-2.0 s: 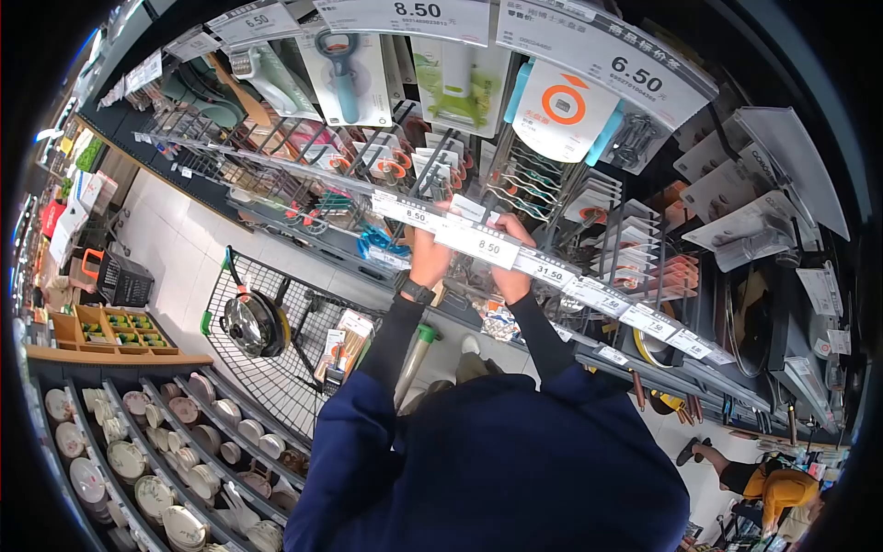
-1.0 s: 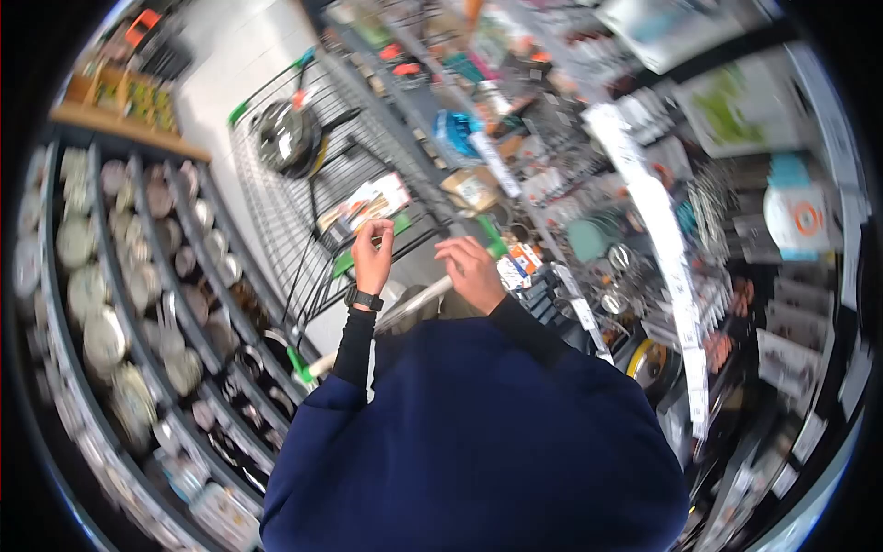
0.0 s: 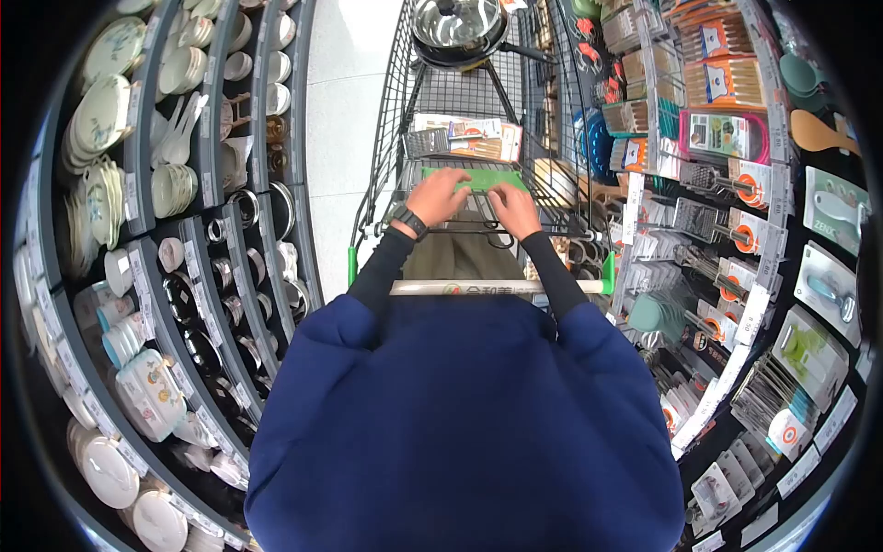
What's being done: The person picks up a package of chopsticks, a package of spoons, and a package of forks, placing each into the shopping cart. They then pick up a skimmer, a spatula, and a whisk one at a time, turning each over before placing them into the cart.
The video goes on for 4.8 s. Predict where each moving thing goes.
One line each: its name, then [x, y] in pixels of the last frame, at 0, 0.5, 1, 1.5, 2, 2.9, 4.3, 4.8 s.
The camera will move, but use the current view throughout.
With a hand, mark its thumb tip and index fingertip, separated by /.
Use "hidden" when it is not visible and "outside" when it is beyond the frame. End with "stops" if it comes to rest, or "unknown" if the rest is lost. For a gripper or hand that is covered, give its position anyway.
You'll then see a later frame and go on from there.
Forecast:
black wire shopping cart with green trim: [466, 121] [483, 127] [494, 108] stops
metal grater with white and orange card: [444, 141] [444, 141] [444, 141] [448, 153] [476, 143] [656, 282] [686, 269] [691, 254]
left hand: [466, 188]/[466, 179] [500, 145]/[498, 141] [497, 154]/[495, 150] [493, 165]/[491, 160] [468, 163]/[471, 147] [654, 303]/[684, 287] [700, 296]/[714, 290] [704, 268]/[713, 261]
right hand: [492, 194]/[493, 194] [502, 155]/[501, 158] [493, 129]/[501, 120] [490, 156]/[490, 151] [492, 131]/[495, 128] [696, 320]/[692, 309] [709, 305]/[705, 303] [718, 279]/[716, 285]

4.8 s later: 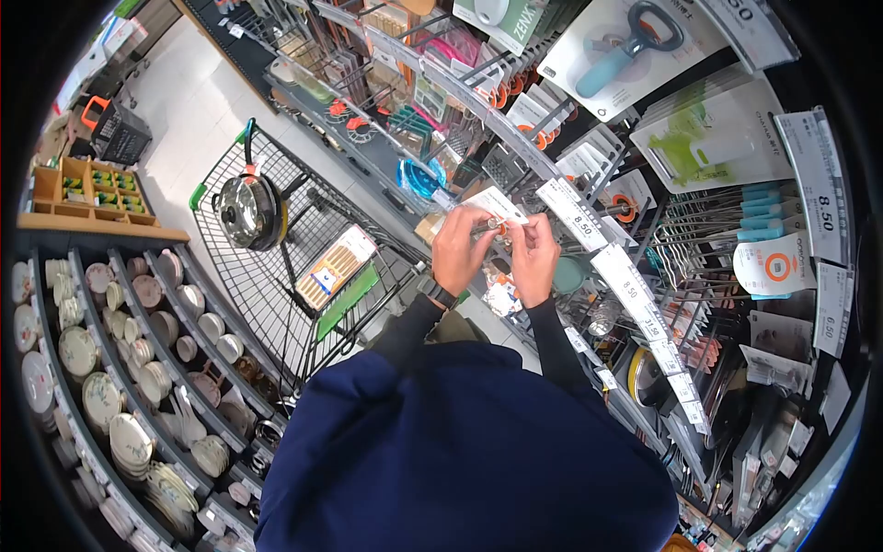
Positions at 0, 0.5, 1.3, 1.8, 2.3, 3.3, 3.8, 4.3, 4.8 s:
black wire shopping cart with green trim: [310, 255] [310, 255] [310, 255] [310, 255] [310, 255] [282, 252] [269, 250] [254, 233] [243, 195]
metal grater with white and orange card: [490, 221] [490, 176] [499, 159] [498, 163] [483, 153] hidden hidden hidden hidden
left hand: [492, 230]/[485, 219] [483, 156]/[483, 147] [497, 135]/[499, 122] [494, 142]/[493, 132] [361, 266]/[362, 262] [294, 346]/[286, 332] [281, 335]/[277, 330] [262, 304]/[257, 302] [252, 269]/[245, 270]
right hand: [512, 222]/[519, 228] [514, 171]/[517, 171] [517, 155]/[527, 157] [529, 160]/[535, 155] [471, 297]/[467, 299] [353, 286]/[340, 275] [341, 284]/[339, 281] [324, 251]/[318, 250] [306, 218]/[303, 219]

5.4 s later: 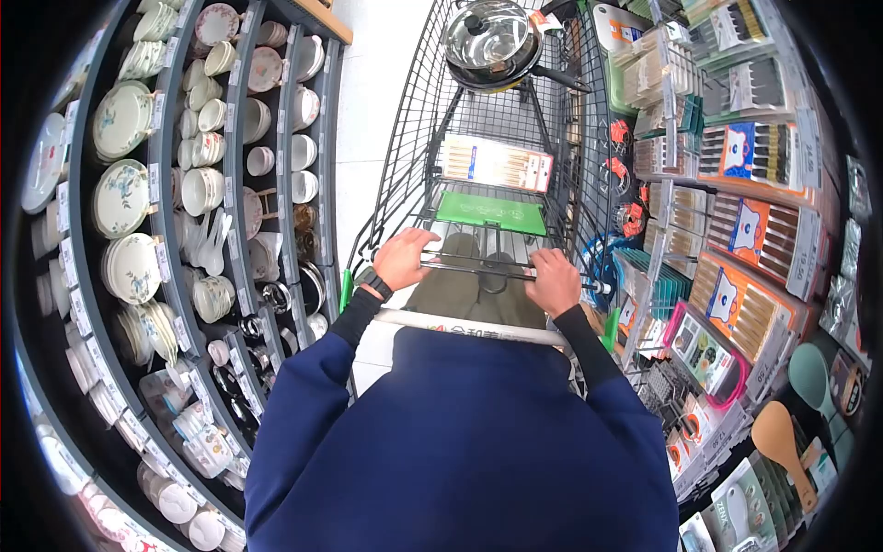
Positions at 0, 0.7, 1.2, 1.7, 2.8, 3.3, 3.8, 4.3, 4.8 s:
black wire shopping cart with green trim: [490, 145] [510, 126] stops
orange pack of light wooden chopsticks: [495, 164] [495, 164] [492, 167] [489, 167] [608, 216] [660, 270] [671, 300] [675, 307] [703, 301]
left hand: [437, 260]/[436, 239] [463, 140]/[456, 135] [451, 149]/[440, 143] [455, 147]/[455, 148] [561, 156]/[576, 157] [672, 205]/[672, 199] [683, 283]/[680, 252] [710, 331]/[715, 302] [735, 312]/[736, 307]
right hand: [529, 272]/[535, 266] [514, 178]/[519, 180] [539, 174]/[546, 171] [536, 169]/[545, 166] [674, 323]/[682, 310] [686, 406]/[695, 390] [695, 418]/[703, 405] [722, 390]/[723, 382] [732, 390]/[735, 370]

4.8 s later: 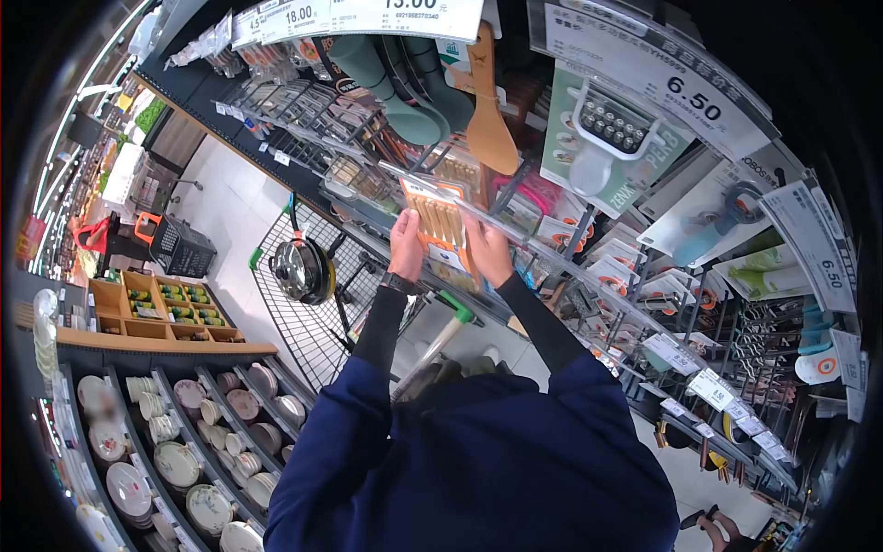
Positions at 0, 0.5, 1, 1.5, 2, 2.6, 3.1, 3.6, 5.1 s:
black wire shopping cart with green trim: [345, 297] [345, 297] [345, 297] [345, 297] [354, 308] [348, 299] [330, 297] [308, 299] [323, 276]
orange pack of light wooden chopsticks: [441, 224] [436, 210] [441, 200] [461, 188] stops
left hand: [410, 209]/[424, 201] [409, 195]/[420, 197] [415, 185]/[423, 183] [404, 268]/[394, 252] [361, 361]/[360, 362] [353, 341]/[356, 347] [336, 329]/[335, 332] [326, 330]/[324, 333] [337, 320]/[336, 325]
right hand: [465, 213]/[458, 207] [463, 195]/[459, 197] [465, 201]/[465, 200] [445, 320]/[441, 311] [420, 324]/[410, 305] [405, 307]/[395, 290] [367, 311]/[356, 301] [358, 318]/[357, 315] [371, 275]/[376, 273]

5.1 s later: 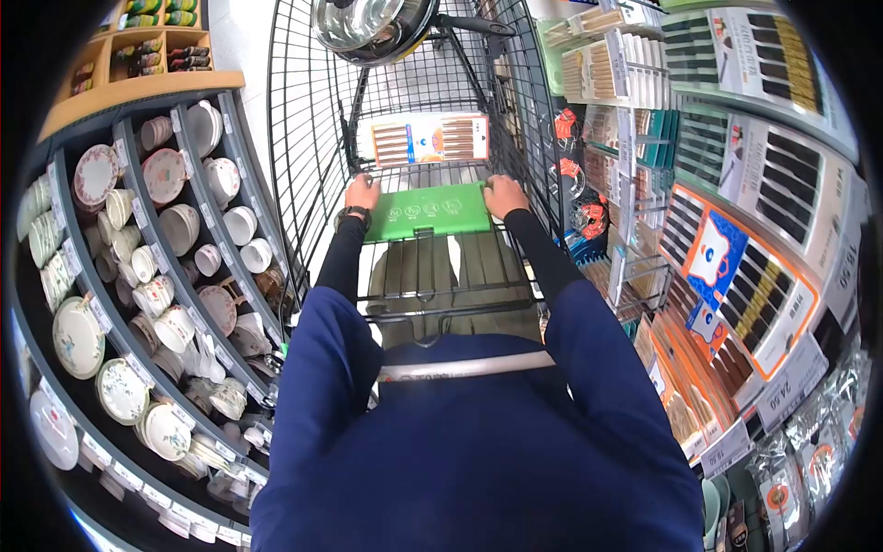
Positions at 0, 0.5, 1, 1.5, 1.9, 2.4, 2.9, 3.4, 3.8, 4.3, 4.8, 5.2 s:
orange pack of dark brown chopsticks: [429, 139] [434, 147] [429, 150] [421, 156] [426, 200] [608, 278] [627, 316] [664, 353] [674, 366] [688, 353] [695, 336] [707, 337]
left hand: [377, 180]/[368, 175] [376, 152]/[364, 145] [374, 154]/[372, 149] [371, 157]/[379, 155] [397, 155]/[412, 150] [620, 221]/[625, 195] [631, 283]/[624, 278] [682, 398]/[707, 377] [693, 423]/[720, 396] [715, 413]/[736, 385] [718, 381]/[722, 361] [656, 352]/[668, 313]
right hand: [485, 188]/[490, 183] [480, 149]/[485, 143] [478, 146]/[482, 137] [471, 174]/[475, 163] [481, 326]/[489, 308] [626, 430]/[638, 424] [645, 473]/[663, 461] [678, 447]/[679, 434] [665, 446]/[675, 434] [669, 423]/[680, 406] [667, 398]/[675, 386] [614, 399]/[628, 395]

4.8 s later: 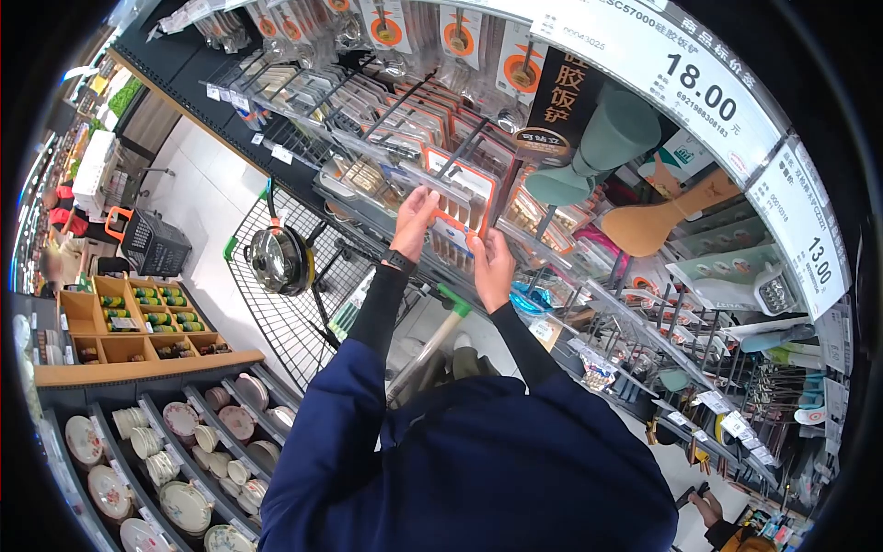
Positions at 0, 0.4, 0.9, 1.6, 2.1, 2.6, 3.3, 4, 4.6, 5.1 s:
black wire shopping cart with green trim: [334, 290] [334, 290] [339, 295] [325, 298] [305, 291] [277, 283] [264, 273] [305, 276] stops
orange pack of dark brown chopsticks: [454, 204] [471, 193] [471, 193] [471, 193] [471, 193] [471, 193] [471, 193] hidden hidden hidden
green and white pack of black chopsticks: [352, 306] [352, 306] [352, 306] [352, 306] [352, 306] [352, 306] [352, 306] [352, 306] [333, 284] [333, 283]
left hand: [435, 193]/[438, 187] [424, 237]/[416, 221] [347, 362]/[341, 356] [330, 354]/[331, 357] [308, 334]/[309, 337] [281, 322]/[284, 325] [273, 311]/[274, 314] [288, 297]/[294, 300] [306, 307]/[302, 309] [303, 294]/[305, 304]
right hand: [476, 239]/[481, 230] [470, 286]/[471, 273] [421, 322]/[414, 317] [390, 310]/[382, 298] [354, 291]/[352, 279] [319, 278]/[316, 262] [301, 265]/[304, 252] [322, 265]/[327, 264] [336, 259]/[342, 254] [331, 255]/[334, 251]

